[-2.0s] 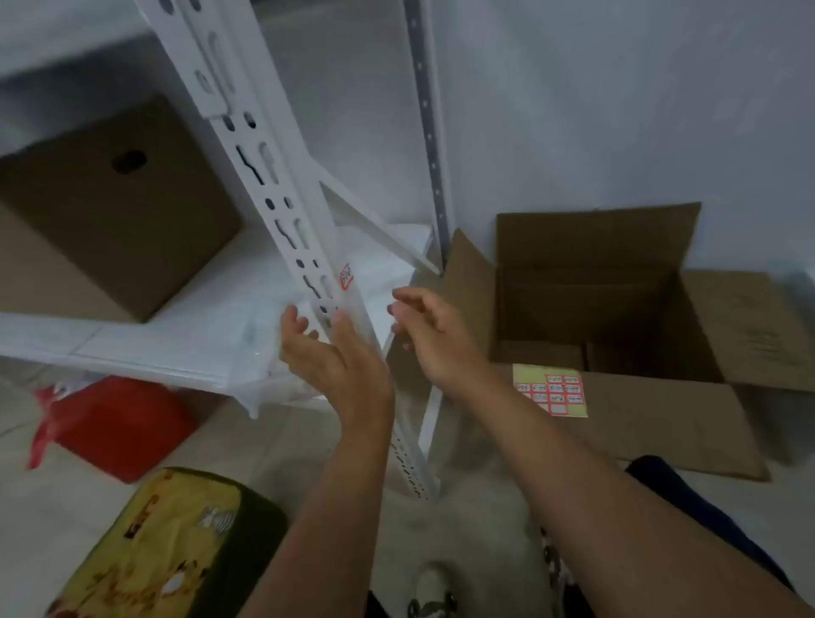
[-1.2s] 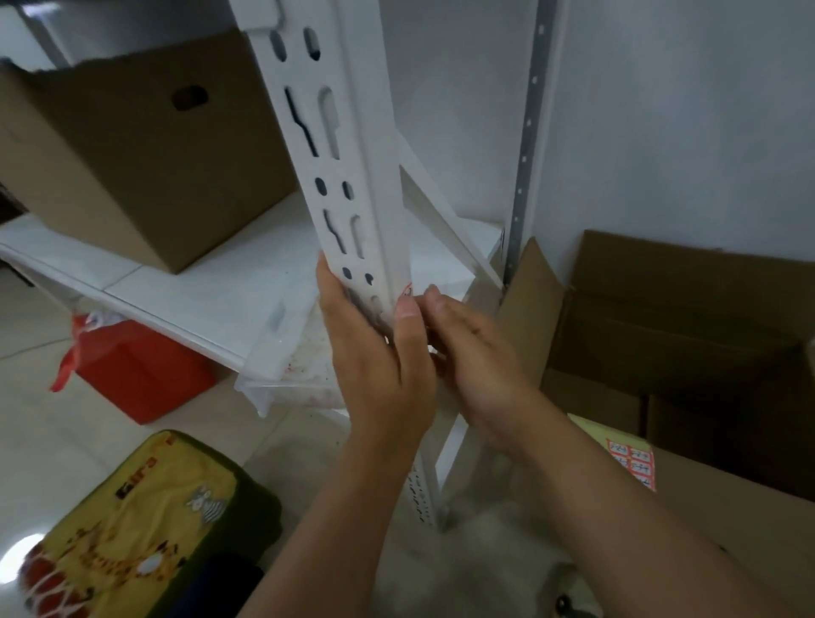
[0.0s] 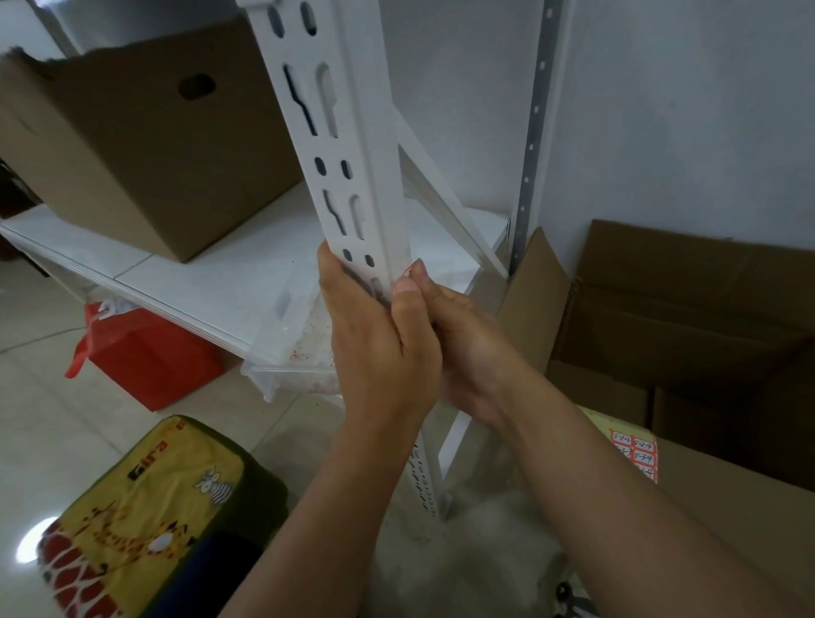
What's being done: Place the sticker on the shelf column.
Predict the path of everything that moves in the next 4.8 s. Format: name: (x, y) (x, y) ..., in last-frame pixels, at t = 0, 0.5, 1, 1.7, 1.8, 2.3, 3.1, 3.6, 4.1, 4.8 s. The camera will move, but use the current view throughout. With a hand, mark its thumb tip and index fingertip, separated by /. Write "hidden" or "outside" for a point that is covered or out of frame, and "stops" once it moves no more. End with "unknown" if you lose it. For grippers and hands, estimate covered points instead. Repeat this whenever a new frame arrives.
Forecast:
left hand: (407, 277)/(346, 225) (402, 277)/(345, 230) (393, 295)/(358, 237) (380, 304)/(357, 239) (381, 304)/(359, 236) (399, 291)/(333, 253) (407, 279)/(387, 284) (379, 281)/(378, 283) (402, 288)/(387, 301) (336, 287)/(356, 302)
right hand: (413, 264)/(368, 284) (415, 267)/(370, 291) (407, 281)/(376, 295) (396, 289)/(359, 283) (398, 287)/(362, 282) (417, 305)/(377, 294) (434, 306)/(389, 308) (429, 311)/(389, 297) (422, 307)/(392, 303) (424, 311)/(386, 299)

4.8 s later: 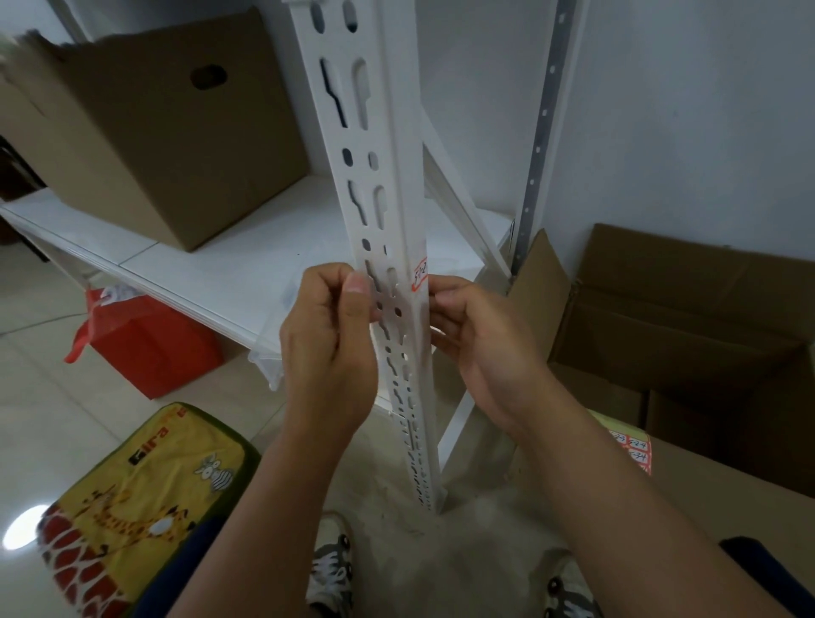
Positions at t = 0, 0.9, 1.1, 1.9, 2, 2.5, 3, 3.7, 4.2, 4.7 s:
left hand: (354, 275)/(372, 290) (329, 310)/(351, 332) (333, 312)/(353, 326) (348, 279)/(370, 282) (348, 267)/(386, 282) (353, 267)/(415, 289) (351, 266)/(411, 295) (348, 264)/(403, 305) (349, 265)/(414, 292) (349, 264)/(426, 288)
right hand: (436, 302)/(400, 290) (429, 293)/(394, 293) (421, 285)/(394, 292) (417, 284)/(423, 281) (418, 283)/(417, 293) (415, 280)/(411, 298) (411, 285)/(404, 309) (417, 280)/(410, 308) (423, 282)/(417, 311) (424, 283)/(417, 309)

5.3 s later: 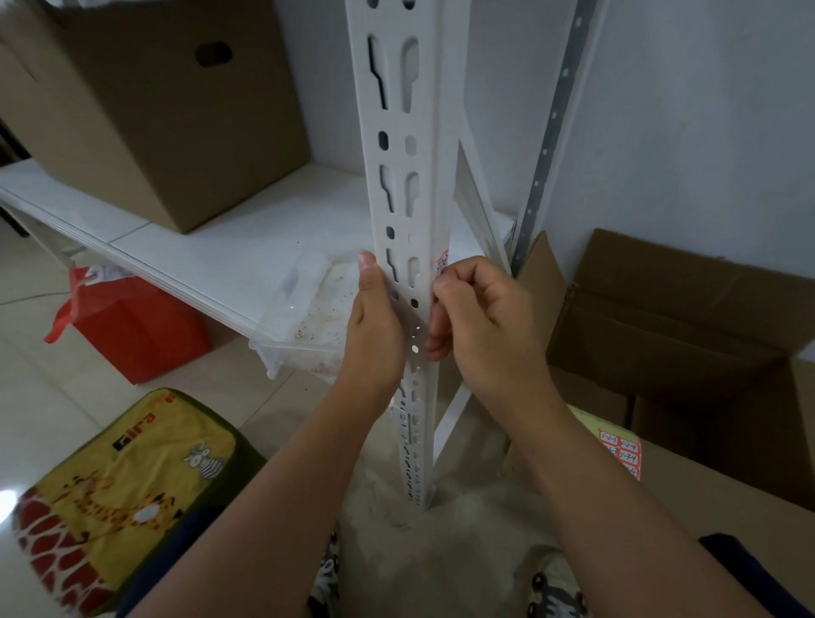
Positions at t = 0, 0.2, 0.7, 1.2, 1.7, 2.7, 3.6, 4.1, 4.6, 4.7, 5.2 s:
tiny white sticker scrap: hidden hidden (462, 282) (443, 280) (442, 288) hidden hidden hidden hidden hidden hidden
left hand: (366, 253)/(439, 283) (367, 254)/(437, 282) (363, 257)/(379, 243) (442, 289)/(444, 252) (427, 289)/(443, 267) (348, 275)/(344, 299) (359, 268)/(370, 306) (371, 246)/(457, 282) (371, 248)/(442, 280) (373, 247)/(444, 282) (375, 245)/(455, 274)
right hand: (442, 278)/(431, 302) (436, 272)/(432, 298) (467, 284)/(445, 301) (450, 287)/(440, 309) (444, 299)/(432, 315) (457, 278)/(449, 310) (447, 273)/(438, 310) (443, 266)/(432, 301) (439, 269)/(432, 296) (440, 269)/(433, 298) (440, 273)/(435, 304)

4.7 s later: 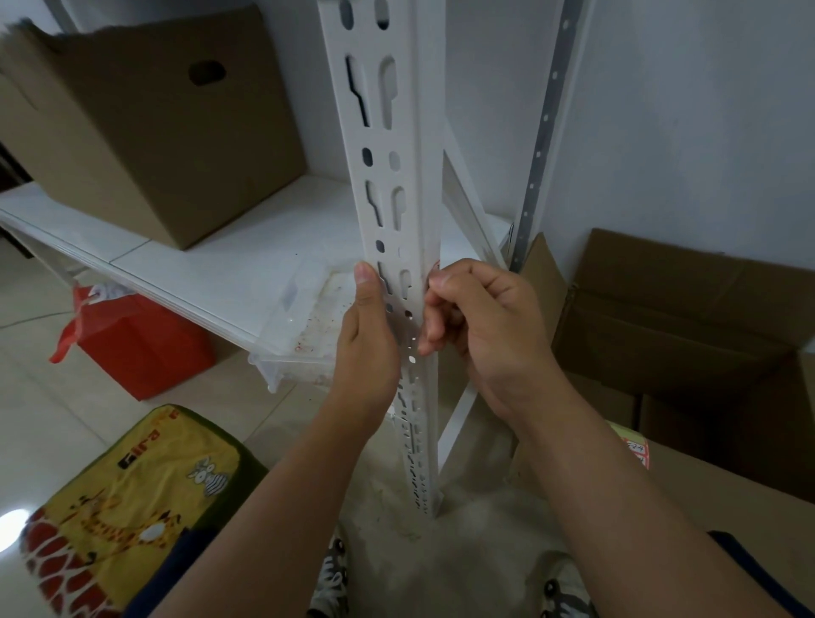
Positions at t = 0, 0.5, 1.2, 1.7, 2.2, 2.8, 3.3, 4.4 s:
right hand: (433, 280)/(426, 310) (433, 284)/(429, 315) (429, 283)/(430, 319) (431, 280)/(436, 314) (428, 284)/(441, 315) (429, 287)/(439, 323) (433, 281)/(433, 279) (428, 287)/(436, 277)

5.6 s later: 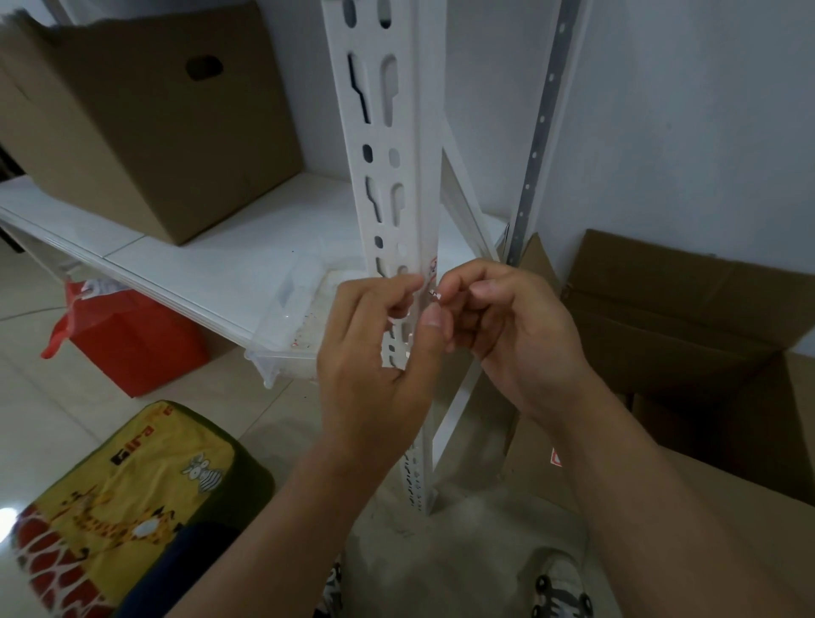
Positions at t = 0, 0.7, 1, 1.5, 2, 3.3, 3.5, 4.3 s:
left hand: (423, 297)/(409, 282) (384, 282)/(383, 281) (339, 268)/(336, 324) (345, 321)/(345, 305) (371, 267)/(417, 275) (384, 263)/(411, 266) (384, 263)/(409, 272) (382, 262)/(408, 271)
right hand: (470, 293)/(435, 304) (465, 299)/(430, 307) (465, 301)/(437, 309) (453, 295)/(434, 318) (437, 277)/(429, 310) (433, 291)/(428, 309) (434, 291)/(429, 309) (431, 282)/(426, 309)

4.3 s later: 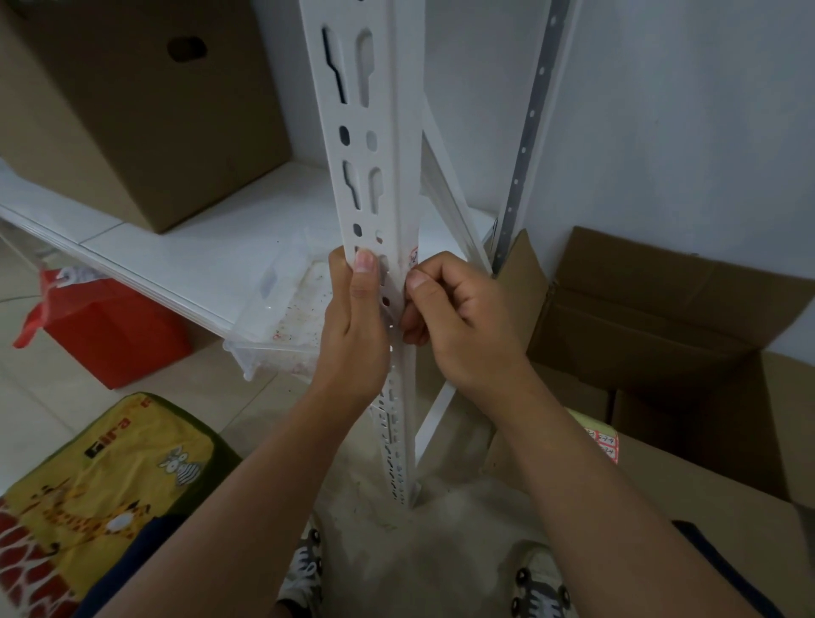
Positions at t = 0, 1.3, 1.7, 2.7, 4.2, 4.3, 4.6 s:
left hand: (362, 251)/(389, 262) (364, 257)/(391, 266) (364, 257)/(391, 263) (365, 257)/(393, 272) (416, 296)/(428, 283) (414, 295)/(427, 288) (391, 300)/(404, 321)
right hand: (412, 273)/(407, 300) (409, 279)/(411, 299) (408, 284)/(410, 303) (431, 275)/(422, 293) (423, 294)/(426, 308) (423, 296)/(426, 308) (407, 307)/(413, 319)

